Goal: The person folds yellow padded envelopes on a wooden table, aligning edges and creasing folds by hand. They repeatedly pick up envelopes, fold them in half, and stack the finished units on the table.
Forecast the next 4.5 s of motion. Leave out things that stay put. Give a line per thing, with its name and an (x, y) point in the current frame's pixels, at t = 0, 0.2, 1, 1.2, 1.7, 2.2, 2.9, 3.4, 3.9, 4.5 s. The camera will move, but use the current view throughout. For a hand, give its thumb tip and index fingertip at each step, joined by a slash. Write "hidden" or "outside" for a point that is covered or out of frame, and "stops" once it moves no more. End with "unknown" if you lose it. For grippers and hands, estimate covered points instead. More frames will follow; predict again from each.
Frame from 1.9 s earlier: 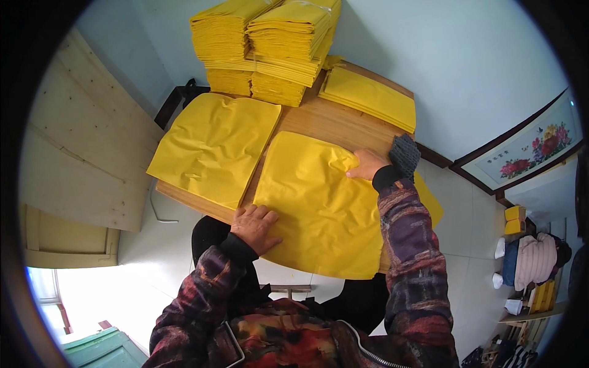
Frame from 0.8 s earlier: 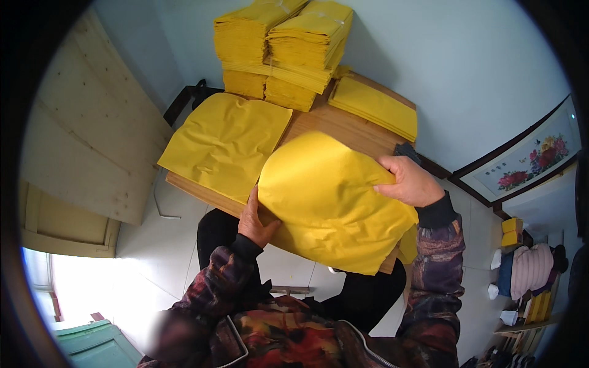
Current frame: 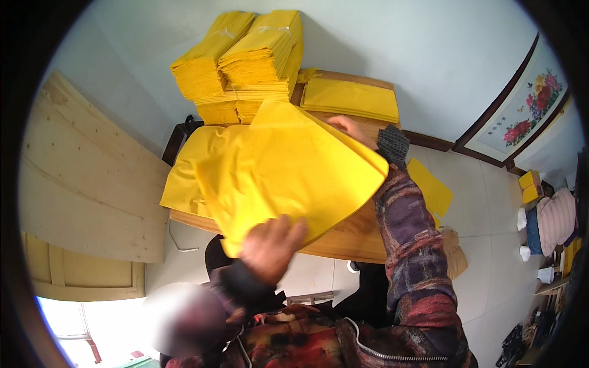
yellow paper envelope sheets: (287, 173) (296, 191) (302, 199) (301, 200) (305, 207) (331, 192) (307, 193) (325, 208) (326, 189) (323, 190)
left hand: (286, 242)/(302, 221) (327, 242)/(333, 227) (345, 256)/(348, 245) (341, 261)/(344, 247) (329, 268)/(345, 253) (281, 235)/(290, 226) (301, 241)/(300, 221) (289, 243)/(294, 228) (299, 216)/(307, 200) (303, 256)/(316, 243)
right hand: (330, 134)/(327, 121) (368, 160)/(367, 153) (357, 214)/(355, 205) (359, 215)/(356, 205) (360, 213)/(358, 202) (359, 243)/(362, 231) (341, 225)/(341, 211) (365, 226)/(369, 215) (374, 229)/(367, 221) (373, 217)/(363, 210)

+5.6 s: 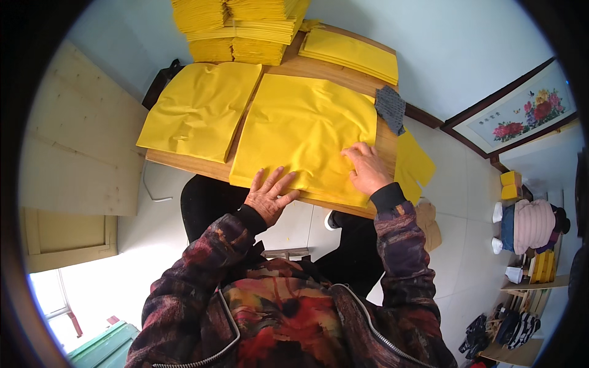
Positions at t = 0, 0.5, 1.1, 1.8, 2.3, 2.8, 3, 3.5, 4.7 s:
left hand: (282, 204)/(297, 193) (283, 202)/(297, 193) (280, 203)/(295, 193) (311, 219)/(322, 197) (322, 217)/(325, 186) (331, 204)/(328, 179) (327, 199)/(323, 176) (259, 153)/(251, 132) (288, 198)/(294, 179)
right hand: (354, 172)/(346, 153) (365, 186)/(357, 165) (362, 186)/(355, 169) (368, 207)/(365, 199) (345, 218)/(345, 203) (350, 219)/(351, 204) (350, 220)/(350, 203) (370, 171)/(377, 159) (340, 147)/(329, 140)

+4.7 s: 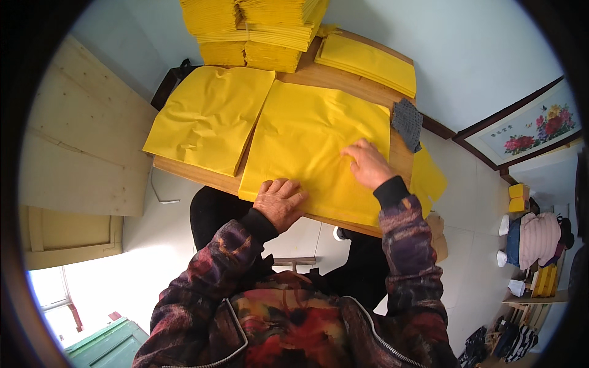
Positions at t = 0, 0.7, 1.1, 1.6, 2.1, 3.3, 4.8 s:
yellow paper envelope sheets: (318, 152) (319, 151) (320, 162) (323, 152) (327, 152) (335, 167) (339, 164)
left hand: (299, 213)/(307, 194) (282, 213)/(289, 186) (260, 206)/(270, 197) (258, 187)/(261, 183) (263, 164)/(263, 164) (284, 189)/(289, 158) (264, 206)/(275, 192)
right hand: (354, 162)/(343, 154) (345, 227)/(355, 194) (359, 233)/(360, 208) (378, 210)/(379, 205) (383, 201)/(385, 199) (348, 244)/(351, 239) (381, 226)/(379, 219)

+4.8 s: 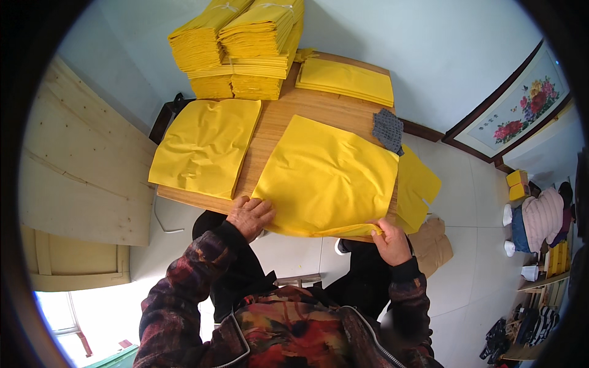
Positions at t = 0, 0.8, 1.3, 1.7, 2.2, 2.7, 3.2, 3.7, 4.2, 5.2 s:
left hand: (262, 226)/(271, 212) (254, 223)/(257, 217) (257, 197)/(254, 191) (329, 207)/(332, 207) (271, 181)/(272, 190) (254, 192)/(247, 171) (250, 189)/(247, 171) (251, 189)/(249, 177) (252, 190)/(251, 181) (253, 189)/(253, 185)
right hand: (374, 232)/(371, 226) (375, 225)/(375, 218) (375, 213)/(378, 214) (376, 222)/(378, 220) (376, 215)/(378, 215) (376, 209)/(380, 216) (377, 205)/(381, 212) (377, 204)/(382, 211) (377, 203)/(382, 208) (331, 219)/(350, 194)

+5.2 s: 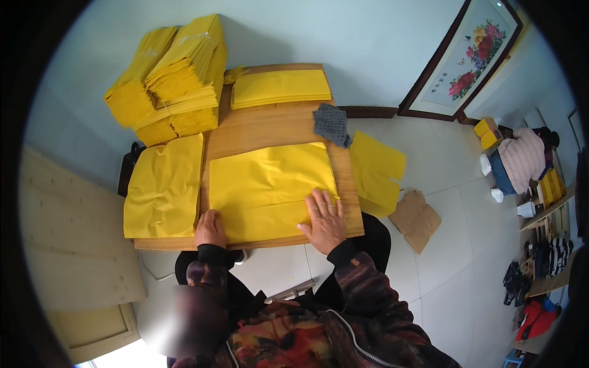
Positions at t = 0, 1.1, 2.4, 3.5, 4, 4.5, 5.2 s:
yellow paper envelope sheets: (271, 193) (273, 191) (274, 190) (279, 208) (283, 212) stops
left hand: (216, 220)/(216, 216) (259, 236)/(244, 207) (253, 230)/(234, 207) (276, 273)/(255, 243) (276, 272)/(265, 243) (271, 268)/(269, 228) (241, 255)/(246, 240)
right hand: (299, 226)/(310, 197) (309, 222)/(323, 192) (276, 244)/(282, 209) (296, 245)/(292, 242) (310, 177)/(312, 178) (293, 228)/(289, 210) (338, 248)/(334, 218)

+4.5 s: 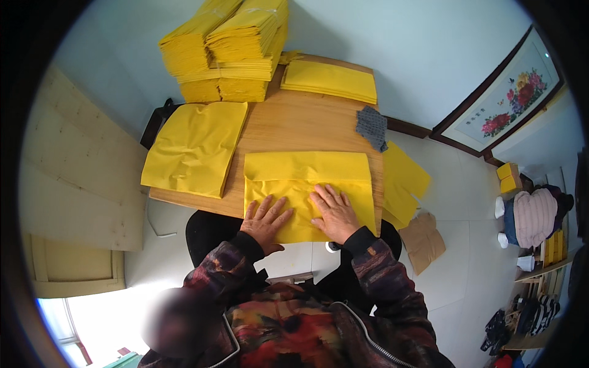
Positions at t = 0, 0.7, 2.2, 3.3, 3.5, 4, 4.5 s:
left hand: (281, 249)/(291, 209) (255, 229)/(265, 215) (247, 196)/(239, 195) (250, 191)/(241, 192) stops
right hand: (314, 214)/(315, 196) (352, 244)/(355, 215) (360, 197)/(365, 205) (362, 193)/(368, 201) (363, 192)/(368, 200) (362, 192)/(367, 200) (362, 188)/(366, 186)

